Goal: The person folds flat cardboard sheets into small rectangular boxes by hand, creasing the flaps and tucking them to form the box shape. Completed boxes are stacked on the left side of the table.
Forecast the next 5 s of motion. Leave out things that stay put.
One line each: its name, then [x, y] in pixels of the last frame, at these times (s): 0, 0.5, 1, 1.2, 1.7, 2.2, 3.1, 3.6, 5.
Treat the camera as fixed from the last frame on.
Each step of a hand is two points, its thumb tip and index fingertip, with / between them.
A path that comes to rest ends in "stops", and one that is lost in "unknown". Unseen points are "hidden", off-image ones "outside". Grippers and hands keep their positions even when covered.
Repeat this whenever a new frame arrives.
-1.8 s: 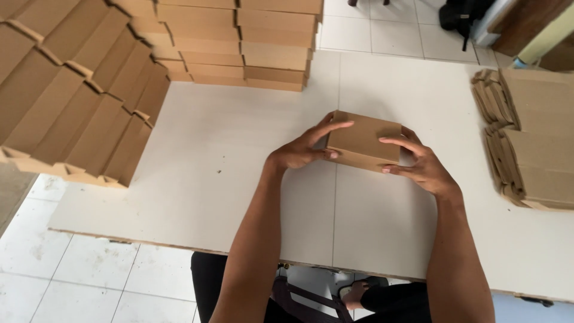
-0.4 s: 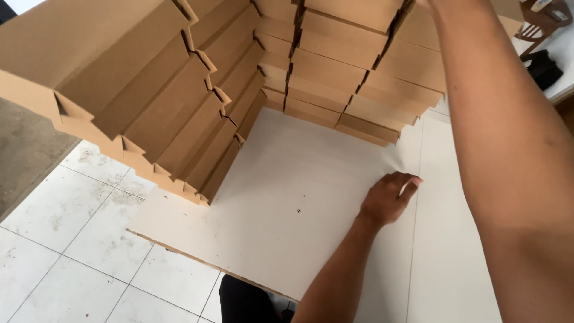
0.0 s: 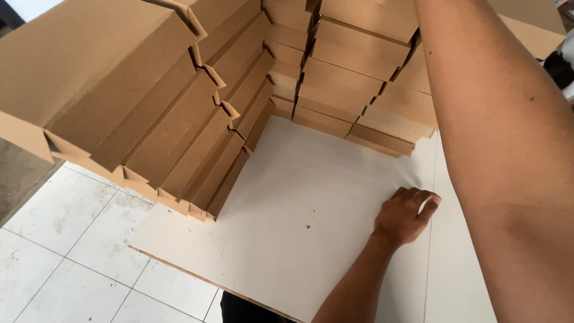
flat die-cut cardboard sheet: outside outside outside outside outside outside [421, 288] [409, 255] [409, 249]
left hand: [435, 201]/[435, 201] [434, 201]/[433, 200] [437, 208]/[437, 205] [436, 214]/[440, 210] [450, 212]/[459, 208] [430, 218]/[450, 215] [428, 215]/[447, 214] outside/[466, 322] outside

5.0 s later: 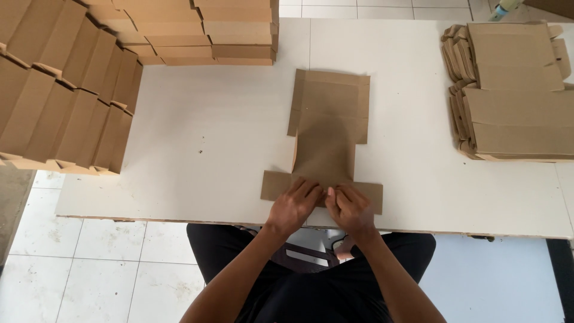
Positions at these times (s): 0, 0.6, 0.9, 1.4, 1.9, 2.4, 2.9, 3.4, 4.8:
flat die-cut cardboard sheet: [325, 144] [327, 144] [327, 133] [328, 134] [327, 133] [326, 148] [325, 146] [326, 144] [323, 158]
left hand: [319, 195]/[321, 187] [306, 216]/[306, 180] [286, 171]/[287, 147] [286, 169]/[288, 146] [295, 173]/[292, 146] [295, 174]/[290, 167] [302, 146]/[303, 131] [325, 156]/[320, 142] [318, 127]/[319, 100]
right hand: [329, 189]/[331, 199] [335, 208]/[333, 185] [343, 167]/[344, 150] [310, 195]/[304, 171] [356, 181]/[364, 152] [357, 172]/[362, 169] [342, 144]/[345, 134] [329, 151]/[332, 146] [329, 119]/[344, 100]

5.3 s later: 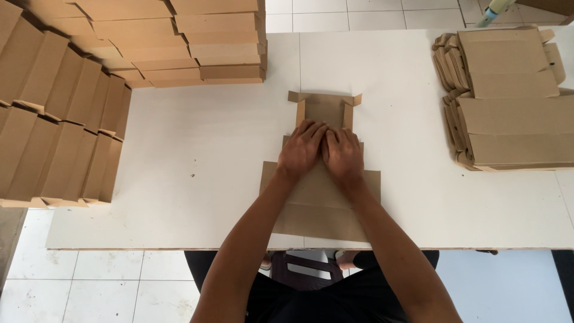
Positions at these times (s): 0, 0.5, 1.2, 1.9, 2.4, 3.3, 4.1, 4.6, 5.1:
flat die-cut cardboard sheet: [321, 174] [322, 176] [325, 186] [321, 188] [321, 181] [318, 183] stops
left hand: [319, 140]/[327, 128] [316, 139]/[315, 126] [316, 137]/[323, 121] [291, 141]/[274, 123] [294, 138]/[279, 116] [282, 126]/[280, 114] [314, 135]/[315, 125] [285, 131]/[274, 117] [320, 159]/[304, 133]
right hand: [324, 138]/[328, 135] [334, 136]/[338, 125] [332, 134]/[330, 119] [350, 140]/[360, 126] [344, 122]/[357, 110] [352, 120]/[353, 111] [322, 133]/[322, 125] [354, 126]/[363, 123] [326, 153]/[334, 134]

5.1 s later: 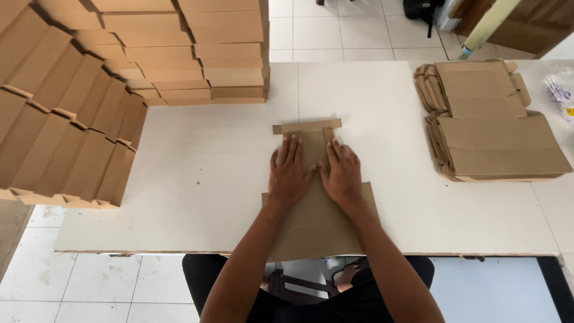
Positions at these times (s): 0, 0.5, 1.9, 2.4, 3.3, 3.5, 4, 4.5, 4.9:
flat die-cut cardboard sheet: [315, 192] [314, 192] [315, 190] [312, 182] [312, 183] [311, 183] [313, 171] [311, 170] [310, 178]
left hand: [315, 166]/[301, 144] [299, 179]/[291, 170] [282, 224]/[267, 204] [308, 226]/[304, 199] [302, 249]/[300, 219] [293, 243]/[300, 221] [295, 215]/[298, 192] [295, 212]/[301, 192] [287, 236]/[283, 230]
right hand: [321, 162]/[328, 146] [329, 167]/[331, 163] [357, 213]/[373, 202] [311, 225]/[315, 203] [326, 253]/[323, 222] [333, 242]/[328, 225] [302, 228]/[294, 203] [364, 219]/[371, 198] [364, 232]/[367, 228]

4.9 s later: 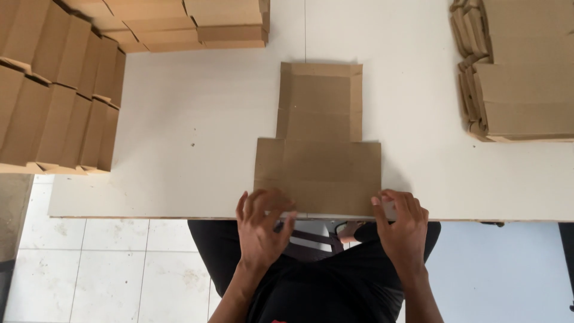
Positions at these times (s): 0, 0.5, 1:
left hand: [293, 209]/[289, 202] [278, 204]/[264, 186] [272, 206]/[248, 177]
right hand: [378, 203]/[381, 199] [342, 218]/[372, 189] [356, 221]/[374, 191]

